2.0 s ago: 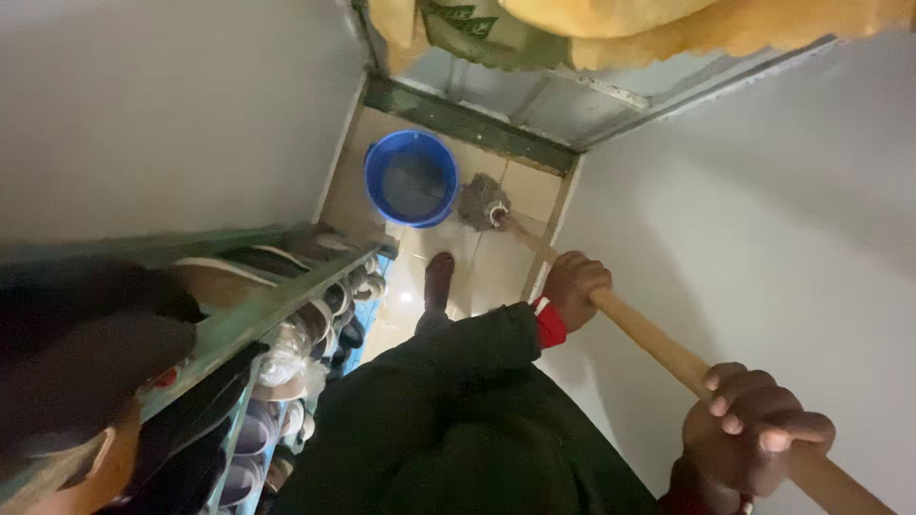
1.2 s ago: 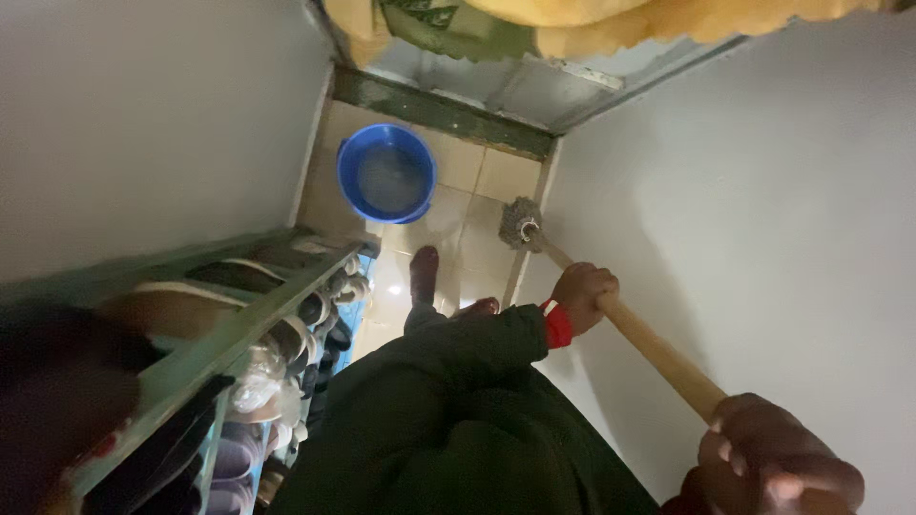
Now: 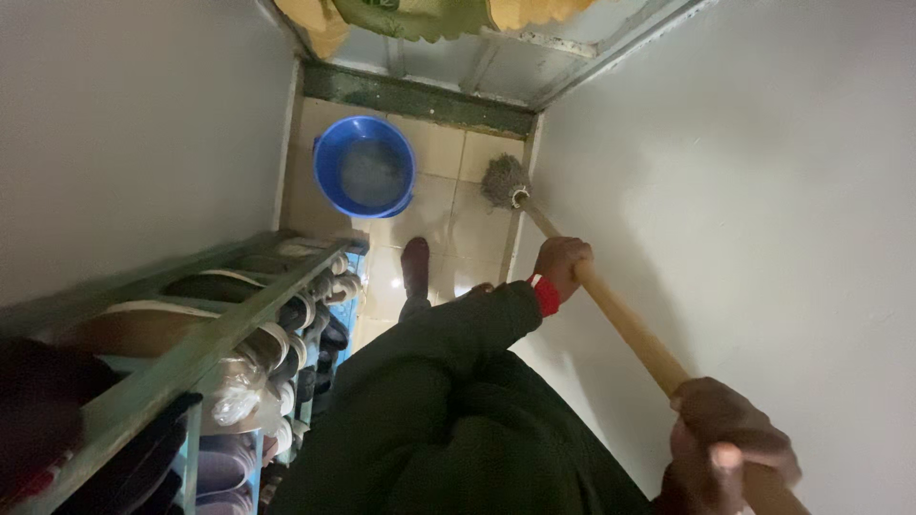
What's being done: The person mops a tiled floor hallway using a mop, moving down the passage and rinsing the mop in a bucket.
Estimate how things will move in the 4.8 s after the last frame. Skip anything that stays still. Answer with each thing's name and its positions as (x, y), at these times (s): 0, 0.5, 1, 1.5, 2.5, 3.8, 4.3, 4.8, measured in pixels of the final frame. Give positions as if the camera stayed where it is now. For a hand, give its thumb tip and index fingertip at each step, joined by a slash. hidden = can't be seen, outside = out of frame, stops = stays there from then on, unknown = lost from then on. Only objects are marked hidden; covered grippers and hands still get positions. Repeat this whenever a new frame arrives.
wooden-handled string mop: (598, 290) (577, 297) (589, 299) (602, 315) (613, 313) (610, 313) (602, 294) (575, 294)
left hand: (590, 265)/(584, 265) (563, 278)/(562, 279) (577, 276)/(573, 278) (594, 311)/(582, 308) (612, 312)/(600, 306) (589, 312)/(583, 301) (591, 292)/(585, 282) (550, 290)/(536, 282)
right hand: (726, 440)/(716, 441) (692, 412)/(680, 417) (687, 379)/(690, 377) (681, 416)/(686, 423) (741, 402)/(737, 409) (719, 389)/(710, 379) (716, 355)/(710, 355) (675, 334)/(683, 347)

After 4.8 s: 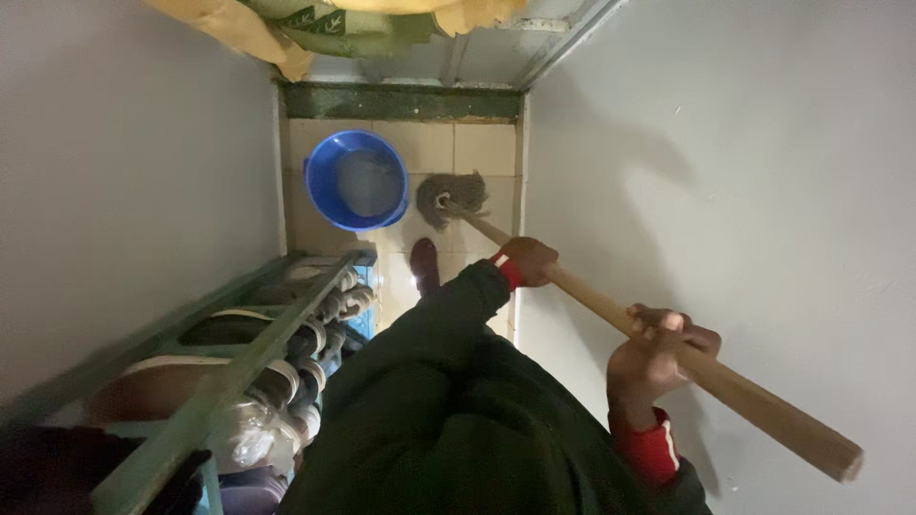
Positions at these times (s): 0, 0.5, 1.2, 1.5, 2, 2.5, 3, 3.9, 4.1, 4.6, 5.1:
wooden-handled string mop: (572, 285) (531, 265) (555, 295) (548, 286) (526, 277) (558, 273) (546, 256) (549, 255) (511, 244) (417, 213) (408, 139)
left hand: (552, 279)/(537, 273) (514, 247)/(512, 241) (538, 280)/(525, 275) (524, 278)/(521, 269) (504, 259)/(502, 253) (538, 256)/(535, 261) (527, 242)/(530, 240) (531, 236)/(534, 237) (490, 222)/(494, 225) (418, 183)/(409, 186) (406, 141)/(403, 150)
right hand: (671, 321)/(682, 331) (592, 337)/(597, 353) (625, 340)/(629, 363) (573, 305)/(578, 308) (543, 302)/(555, 305) (531, 274)/(534, 277) (606, 263)/(620, 273) (812, 326)/(809, 334) (714, 327)/(717, 336) (483, 231)/(504, 250) (428, 91)/(454, 91)

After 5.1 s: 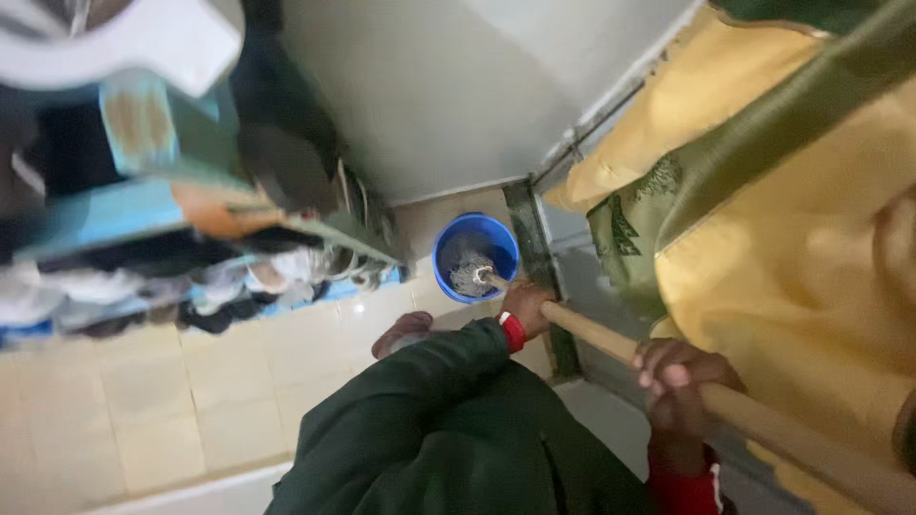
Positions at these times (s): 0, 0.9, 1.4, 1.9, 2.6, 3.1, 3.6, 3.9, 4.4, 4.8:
wooden-handled string mop: (584, 329) (577, 289) (579, 273) (610, 249) (587, 237) (583, 244) (594, 256) (594, 245) (593, 255) (582, 244)
left hand: (557, 313)/(548, 311) (554, 279)/(546, 260) (566, 266)/(565, 253) (572, 249)/(567, 249) (567, 235)/(564, 225) (558, 244)/(560, 235) (569, 261)/(566, 257) (568, 248)/(565, 238) (560, 253)/(560, 249) (551, 245)/(548, 238)
right hand: (674, 368)/(675, 384) (646, 283)/(655, 313) (641, 261)/(653, 291) (672, 226)/(688, 233) (671, 224)/(687, 236) (668, 231)/(685, 248) (644, 229)/(658, 237) (675, 229)/(684, 224) (662, 253)/(670, 262) (646, 234)/(667, 240)

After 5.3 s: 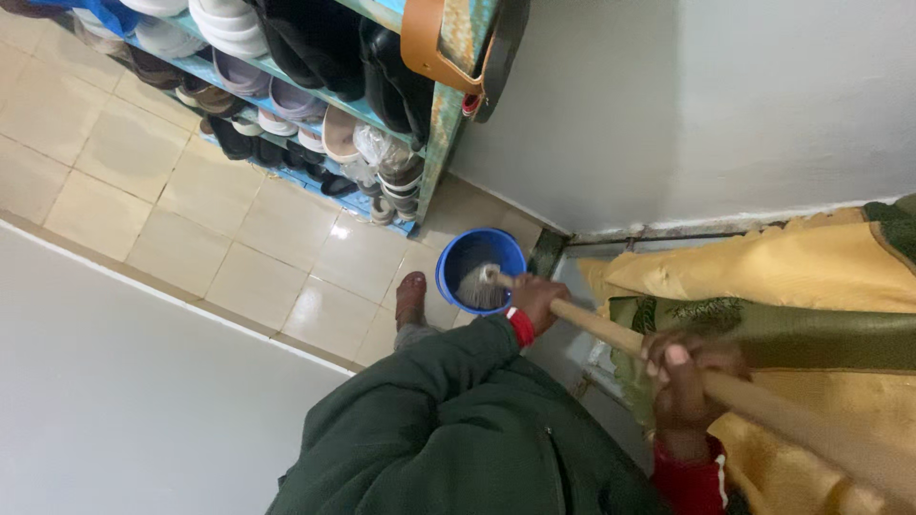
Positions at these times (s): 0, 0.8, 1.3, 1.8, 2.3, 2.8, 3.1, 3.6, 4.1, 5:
wooden-handled string mop: (595, 325) (593, 327) (595, 312) (590, 314) (590, 323) (582, 326) (570, 341) (524, 313) (421, 273) (491, 323)
left hand: (561, 309)/(563, 307) (556, 303)/(561, 301) (560, 297)/(567, 289) (563, 290)/(569, 283) (559, 302)/(566, 287) (552, 306)/(570, 289) (544, 327)/(549, 318) (513, 312)/(520, 299) (407, 262)/(402, 251) (487, 303)/(485, 283)
right hand: (674, 347)/(683, 369) (663, 361)/(669, 385) (680, 370)/(679, 393) (677, 369)/(672, 405) (678, 376)/(673, 414) (669, 366)/(666, 400) (638, 356)/(642, 378) (664, 352)/(666, 396) (573, 295)/(593, 299) (626, 344)/(629, 362)

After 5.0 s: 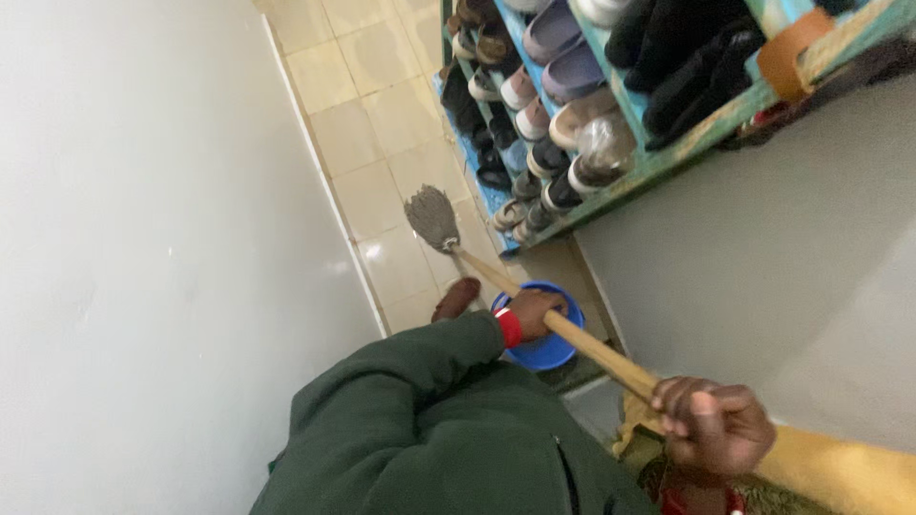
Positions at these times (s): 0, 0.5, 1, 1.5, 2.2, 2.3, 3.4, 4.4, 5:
wooden-handled string mop: (564, 328) (556, 328) (454, 234) (460, 262) (524, 300) (514, 291) (383, 123) (439, 176) (454, 192)
left hand: (552, 327)/(563, 311) (555, 336)/(562, 324) (468, 243)/(467, 232) (481, 269)/(473, 255) (527, 296)/(522, 272) (512, 286)/(511, 266) (424, 181)/(422, 148) (453, 202)/(452, 188) (469, 207)/(461, 186)
right hand: (707, 392)/(696, 411) (675, 372)/(673, 390) (490, 257)/(503, 256) (526, 282)/(529, 285) (583, 357)/(601, 353) (561, 356)/(581, 355) (414, 176)/(425, 176) (466, 159)/(483, 163) (490, 154)/(509, 154)

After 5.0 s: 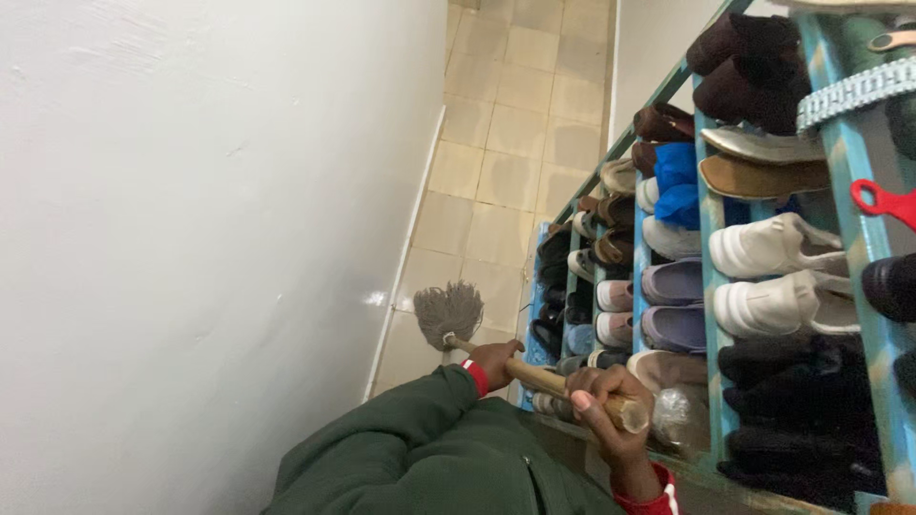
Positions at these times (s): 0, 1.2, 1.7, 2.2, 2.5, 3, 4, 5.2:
wooden-handled string mop: (518, 368) (473, 215) (473, 195) (500, 265) (529, 346) (540, 404) (506, 216) (516, 203)
left hand: (517, 371)/(521, 348) (471, 232)/(472, 214) (481, 238)/(481, 212) (501, 308)/(506, 274) (523, 359)/(527, 339) (522, 427)/(534, 420) (503, 241)/(507, 239) (506, 236)/(510, 230)
right hand: (579, 393)/(596, 404) (479, 255)/(498, 253) (478, 247)/(487, 246) (502, 331)/(513, 334) (550, 414)/(562, 420) (595, 439)/(612, 449) (490, 208)/(507, 211) (562, 192)/(577, 195)

